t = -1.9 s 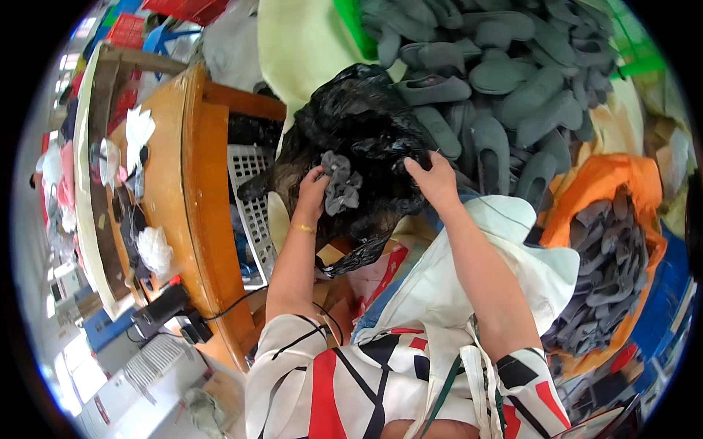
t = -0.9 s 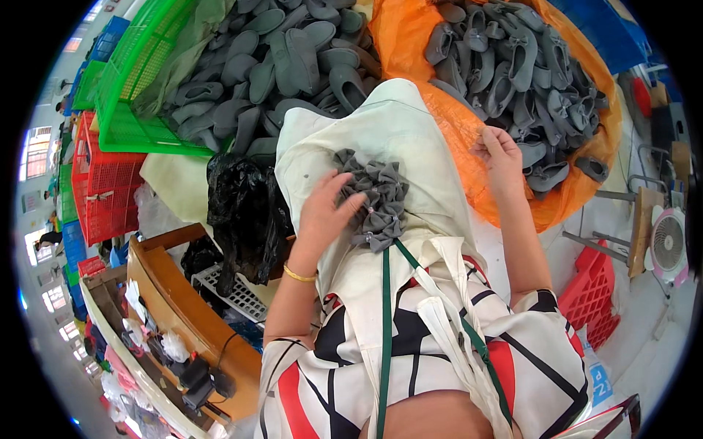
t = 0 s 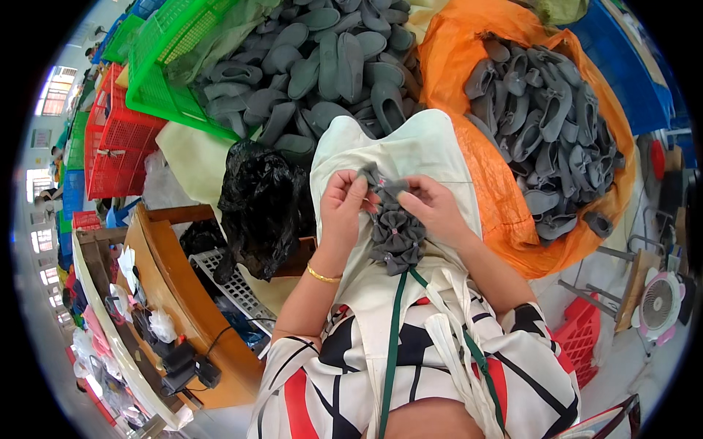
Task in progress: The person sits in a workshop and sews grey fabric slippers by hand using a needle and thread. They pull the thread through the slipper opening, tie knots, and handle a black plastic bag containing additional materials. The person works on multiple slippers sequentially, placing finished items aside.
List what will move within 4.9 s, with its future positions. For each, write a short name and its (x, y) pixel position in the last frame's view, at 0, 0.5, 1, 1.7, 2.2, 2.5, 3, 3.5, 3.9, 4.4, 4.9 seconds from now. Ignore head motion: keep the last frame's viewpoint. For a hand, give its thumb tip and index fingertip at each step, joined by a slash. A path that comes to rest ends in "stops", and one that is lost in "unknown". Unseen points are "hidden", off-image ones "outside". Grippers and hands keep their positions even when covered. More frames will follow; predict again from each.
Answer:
grey fabric bow: (382, 183) (388, 208) (382, 217) (387, 237) (386, 249) (388, 251) (391, 255) (391, 251) (381, 233) (357, 215) (396, 182)
sewing needle with thread: hidden hidden (405, 206) (392, 229) (391, 239) (393, 241) (395, 243) (390, 233) (386, 226) (509, 165) (421, 177)
left hand: (361, 180)/(362, 179) (389, 221)/(392, 213) (377, 226)/(378, 213) (377, 238)/(380, 227) (384, 252)/(384, 240) (385, 252)/(389, 240) (387, 258)/(391, 247) (391, 255)/(393, 245) (386, 236)/(386, 227) (360, 215)/(357, 209) (393, 188)/(393, 183)
right hand: (406, 195)/(402, 187) (403, 216)/(404, 213) (412, 198)/(408, 198) (409, 235)/(399, 229) (404, 241)/(397, 238) (404, 245)/(397, 243) (405, 246)/(400, 244) (391, 245)/(376, 221) (390, 231)/(394, 225) (532, 145)/(539, 158) (429, 184)/(428, 171)

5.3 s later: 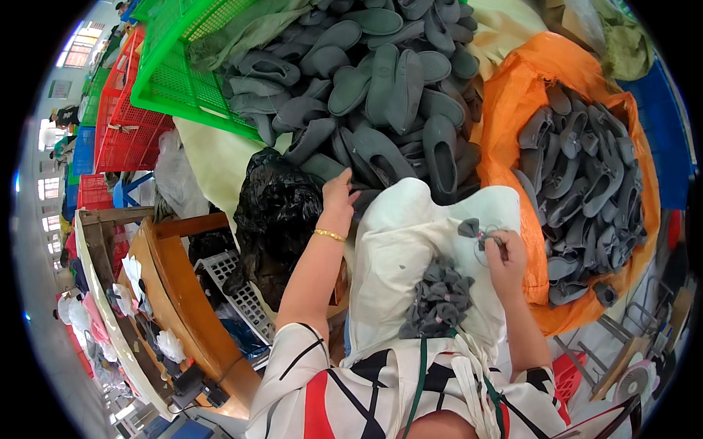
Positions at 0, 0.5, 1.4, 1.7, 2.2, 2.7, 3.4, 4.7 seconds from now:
grey fabric bow: (479, 234) (473, 227) (454, 273) (379, 304) (382, 303) (382, 303) (382, 300) (387, 304)
grey fabric slipper: (324, 168) (337, 170) (376, 289) (375, 298) (377, 296) (377, 296) (377, 295) (363, 301)
sewing needle with thread: (491, 239) (482, 233) (468, 275) (444, 285) (407, 300) (401, 303) (401, 299) (393, 296)
left hand: (351, 171)/(349, 172) (338, 159)/(337, 163) (388, 308)/(385, 290) (388, 304)/(391, 289) (386, 293)/(391, 282) (387, 294)/(388, 280) (386, 292)/(390, 282) (374, 290)/(391, 279)
right hand: (487, 243)/(490, 239) (483, 238)/(486, 233) (471, 280)/(462, 275) (396, 316)/(396, 307) (416, 307)/(414, 302) (412, 309)/(409, 304) (408, 304)/(409, 300) (403, 296)/(403, 289)

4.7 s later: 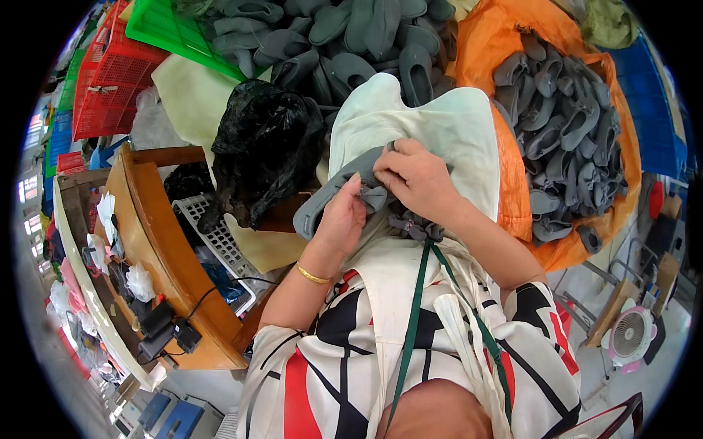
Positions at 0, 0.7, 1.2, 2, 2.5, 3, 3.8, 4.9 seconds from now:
grey fabric bow: (368, 193) (374, 165) (425, 159) (418, 172) (416, 176) (417, 176) (424, 184) (441, 181)
grey fabric slipper: (343, 189) (357, 151) (425, 161) (421, 161) (421, 159) (420, 160) (422, 156) (422, 153)
sewing needle with thread: (375, 171) (450, 123) hidden hidden (426, 187) (425, 186) (424, 191) hidden
left hand: (354, 176)/(370, 167) (369, 145)/(382, 147) (436, 162)/(424, 170) (417, 179)/(413, 178) (409, 173)/(411, 180) (409, 175)/(411, 180) (417, 185)/(418, 182) (437, 191)/(428, 189)
right hand: (385, 170)/(385, 163) (456, 119)/(455, 124) (571, 173)/(568, 182) (539, 180)/(539, 173) (438, 197)/(433, 190) (438, 197)/(433, 190) (432, 198)/(426, 197) (441, 182)/(440, 174)

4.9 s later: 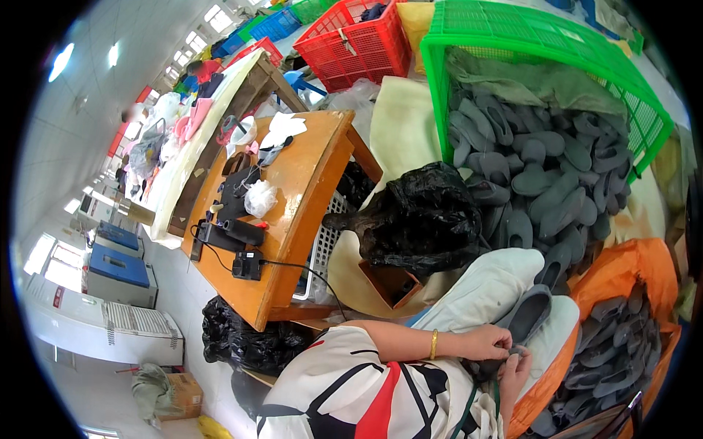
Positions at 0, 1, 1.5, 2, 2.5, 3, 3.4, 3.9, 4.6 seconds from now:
grey fabric bow: (514, 353) (516, 350) (506, 348) (500, 353) (493, 358) (487, 363) (480, 360) (482, 365) (486, 362)
grey fabric slipper: (521, 327) (521, 326) (513, 330) (507, 329) (508, 336) (510, 333) (511, 330) (507, 334) (513, 330)
left hand: (508, 357)/(503, 352) (512, 355)/(511, 351) (501, 360)/(501, 349) (489, 360)/(491, 354) (483, 361)/(488, 355) (478, 358)/(486, 355) (476, 353)/(481, 349) (474, 356)/(485, 354) (471, 356)/(485, 357)
right hand: (514, 354)/(516, 349) (522, 339)/(516, 347) (511, 350)/(510, 355) (528, 349)/(526, 355) (605, 402)/(593, 416) (603, 415)/(601, 414) (486, 369)/(491, 358) (510, 365)/(515, 356) (496, 366)/(497, 362)

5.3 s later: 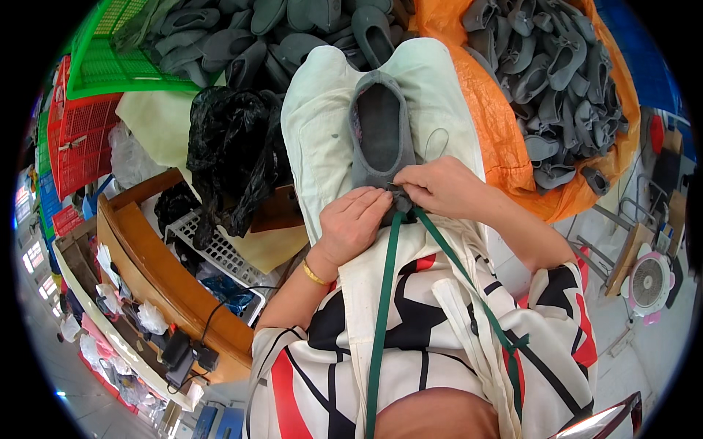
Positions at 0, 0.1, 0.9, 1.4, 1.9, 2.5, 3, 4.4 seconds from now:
sewing needle with thread: (391, 184) (390, 184) hidden hidden hidden (470, 71) hidden hidden
left hand: (379, 205)/(388, 196) (378, 206)/(387, 196) (388, 213)/(394, 197) (392, 208)/(397, 190) (391, 204)/(394, 194) (398, 194)/(393, 188) (397, 190)/(392, 184) (381, 196)/(378, 187)
right hand: (412, 187)/(405, 184) (407, 187)/(400, 181) (388, 179)/(387, 167) (387, 175)/(386, 170) (375, 152)/(382, 153) (501, 41)/(504, 62) (450, 97)/(448, 89) (553, 68)/(548, 61)

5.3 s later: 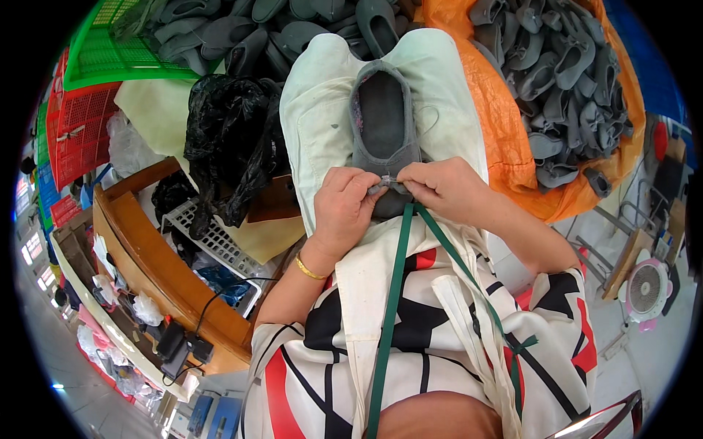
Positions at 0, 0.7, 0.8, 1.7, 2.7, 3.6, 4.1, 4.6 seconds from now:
left hand: (379, 190)/(376, 180) (374, 193)/(375, 181) (372, 193)/(376, 182) (365, 196)/(373, 181) (384, 187)/(385, 179) (387, 182)/(384, 173) stops
right hand: (412, 186)/(406, 181) (412, 187)/(406, 182) (413, 186)/(406, 182) (396, 184)/(398, 177) (391, 157)/(396, 157) (378, 149)/(386, 152) (405, 100)/(412, 114) (586, 53)/(575, 51)

